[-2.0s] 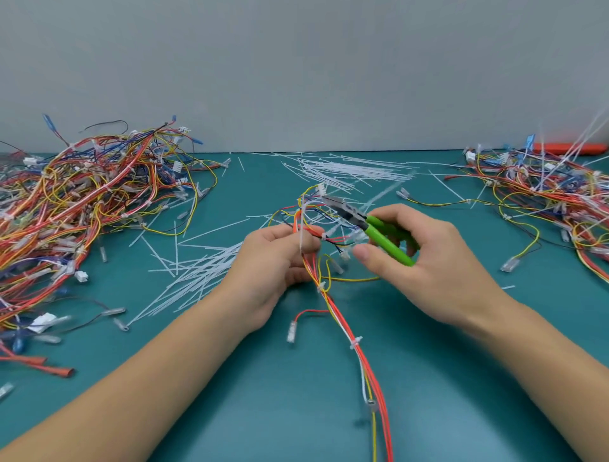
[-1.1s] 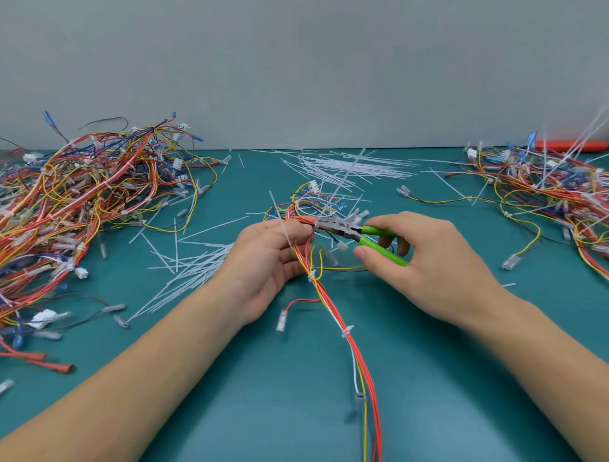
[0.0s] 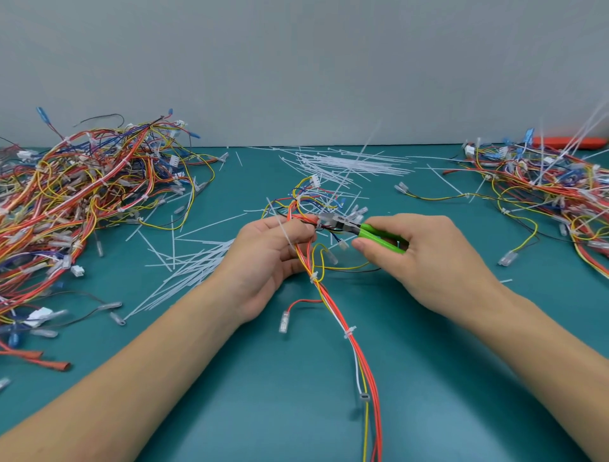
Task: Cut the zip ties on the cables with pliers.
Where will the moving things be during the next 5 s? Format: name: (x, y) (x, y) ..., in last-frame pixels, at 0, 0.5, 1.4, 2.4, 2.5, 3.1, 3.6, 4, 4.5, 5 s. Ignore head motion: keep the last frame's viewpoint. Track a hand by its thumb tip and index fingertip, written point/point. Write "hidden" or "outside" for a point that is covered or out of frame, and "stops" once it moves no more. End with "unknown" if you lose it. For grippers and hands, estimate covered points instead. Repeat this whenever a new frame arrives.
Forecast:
green-handled cutting pliers: (364, 231) (412, 201) (382, 204) (383, 221) (392, 220) (357, 236) (355, 235) (353, 235) (363, 204) (364, 225)
multicolored wire harness: (315, 276) (333, 278) (356, 276) (308, 282) (309, 279) (349, 282) (357, 286) stops
left hand: (312, 233)/(321, 229) (312, 208)/(334, 226) (351, 247)/(344, 245) (282, 205)/(293, 205) (280, 203)/(291, 202) (305, 217)/(313, 207) (311, 221)/(321, 218) (313, 218)/(323, 217) (315, 221)/(321, 217) (318, 220)/(315, 220)
right hand: (360, 237)/(364, 237) (396, 193)/(391, 215) (350, 241)/(357, 222) (382, 242)/(378, 230) (395, 239)/(387, 224) (348, 240)/(351, 251) (347, 242)/(348, 250) (348, 238)/(350, 256) (366, 210)/(361, 239) (333, 268)/(349, 236)

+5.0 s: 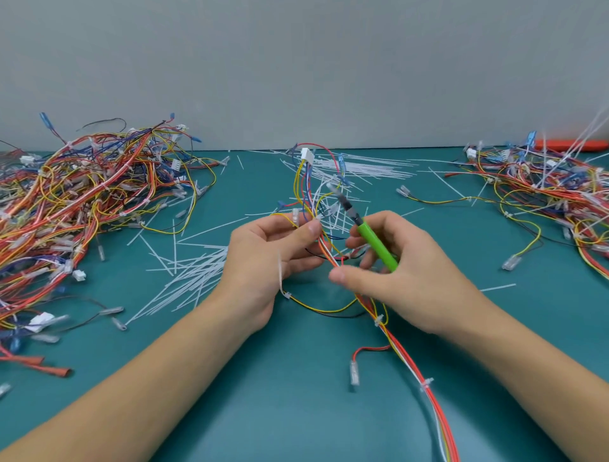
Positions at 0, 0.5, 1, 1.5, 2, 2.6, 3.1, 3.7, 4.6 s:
green-handled cutting pliers: (366, 230) (412, 202) (458, 188) (444, 193) (445, 171) (351, 229) (351, 235) (357, 247) (345, 239)
multicolored wire harness: (360, 295) (425, 262) (460, 252) (447, 262) (428, 252) (366, 281) (363, 286) stops
left hand: (320, 224)/(316, 224) (314, 251)/(339, 238) (309, 268)/(345, 249) (326, 236)/(325, 215) (309, 218)/(310, 213) (308, 216)/(309, 202) (306, 214)/(306, 201) (307, 214)/(305, 202) (315, 223)/(314, 212)
right hand: (335, 273)/(351, 241) (404, 227)/(393, 212) (428, 215)/(428, 196) (413, 219)/(410, 202) (421, 185)/(427, 184) (355, 240)/(349, 259) (355, 241)/(344, 260) (357, 239)/(344, 264) (346, 246)/(367, 280)

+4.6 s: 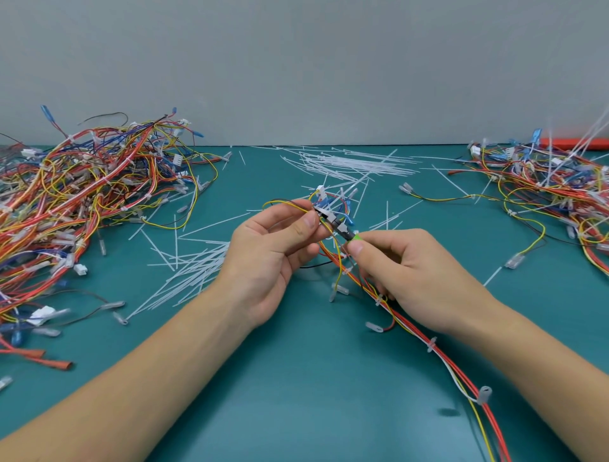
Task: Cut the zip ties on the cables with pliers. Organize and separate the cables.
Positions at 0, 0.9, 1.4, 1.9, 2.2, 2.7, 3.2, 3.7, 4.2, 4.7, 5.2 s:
green-handled cutting pliers: (348, 234) (425, 207) (456, 191) (445, 233) (455, 233) (455, 228) (476, 238) stops
multicolored wire harness: (364, 286) (367, 286) (363, 284) (367, 279) (348, 282) (346, 263) (342, 258) (385, 234) (401, 230) (364, 248) (355, 248)
left hand: (317, 219)/(316, 207) (305, 225)/(313, 221) (292, 223)/(302, 220) (339, 238)/(321, 267) (326, 240)/(321, 247) (321, 218)/(327, 218) (321, 213)/(328, 209) (326, 213)/(333, 196) (327, 218)/(336, 208) (307, 216)/(313, 213) (299, 220)/(311, 222)
right hand: (348, 243)/(369, 276) (415, 199)/(389, 206) (437, 190)/(422, 189) (433, 242)/(452, 240) (439, 242)/(464, 226) (434, 236)/(451, 221) (341, 255)/(340, 226) (377, 227)/(366, 203) (396, 213)/(386, 195) (367, 252)/(356, 232) (360, 258)/(338, 235)

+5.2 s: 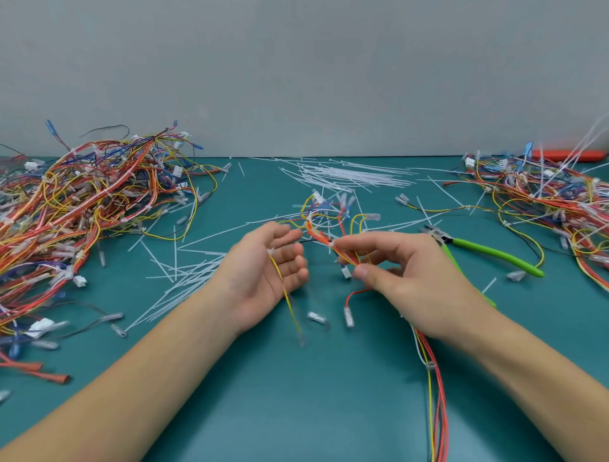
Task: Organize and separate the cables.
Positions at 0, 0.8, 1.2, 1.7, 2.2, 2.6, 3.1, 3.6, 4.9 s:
multicolored wire harness: (352, 260) (330, 270) (345, 263) (343, 266) (344, 246) (341, 258) (342, 256) (357, 250) (338, 244)
left hand: (298, 232)/(310, 233) (311, 228)/(320, 214) (306, 226)/(316, 213) (305, 227)/(315, 215) (292, 225)/(296, 216) (291, 219)/(290, 209) (280, 212)/(285, 201) (285, 206)/(287, 201) (304, 210)/(317, 222)
right hand: (357, 270)/(335, 248) (352, 280)/(330, 276) (363, 261)/(346, 256) (358, 265)/(343, 259) (364, 251)/(350, 222) (354, 267)/(339, 239) (353, 268)/(342, 229) (361, 258)/(348, 262) (366, 264)/(346, 266)

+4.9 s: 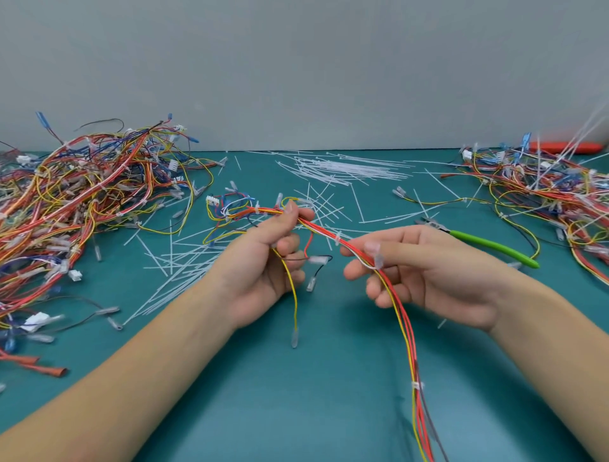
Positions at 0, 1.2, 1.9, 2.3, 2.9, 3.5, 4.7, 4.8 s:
multicolored wire harness: (333, 236) (321, 242) (348, 276) (368, 271) (370, 272) (352, 282) (358, 278) (354, 278)
left hand: (299, 202)/(313, 214) (297, 203)/(314, 209) (357, 287)/(343, 309) (337, 229)/(351, 257) (332, 247)/(351, 243) (332, 235)/(337, 228) (332, 227)/(327, 226) (326, 226)/(335, 223)
right hand: (362, 255)/(341, 258) (344, 288)/(327, 277) (370, 262)/(338, 231) (371, 243)/(354, 229) (370, 244)/(364, 233) (343, 262)/(327, 226) (348, 256)/(325, 234) (343, 260)/(319, 226)

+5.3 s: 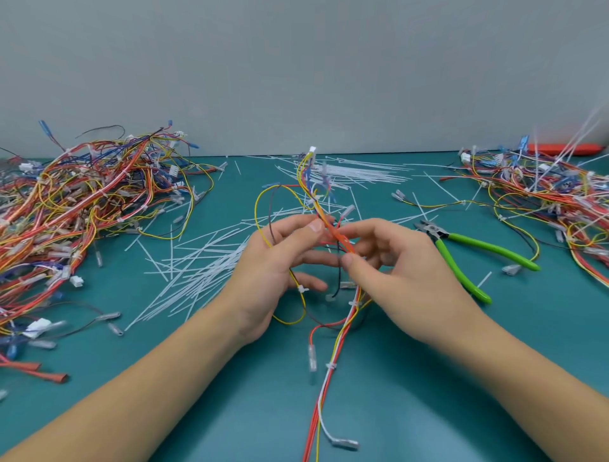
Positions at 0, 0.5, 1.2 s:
multicolored wire harness: (356, 286) (362, 272) (354, 283)
left hand: (320, 225)/(335, 223) (314, 230)/(324, 226) (356, 250)/(345, 248)
right hand: (346, 258)/(333, 238) (357, 244)/(346, 229) (357, 234)/(338, 225)

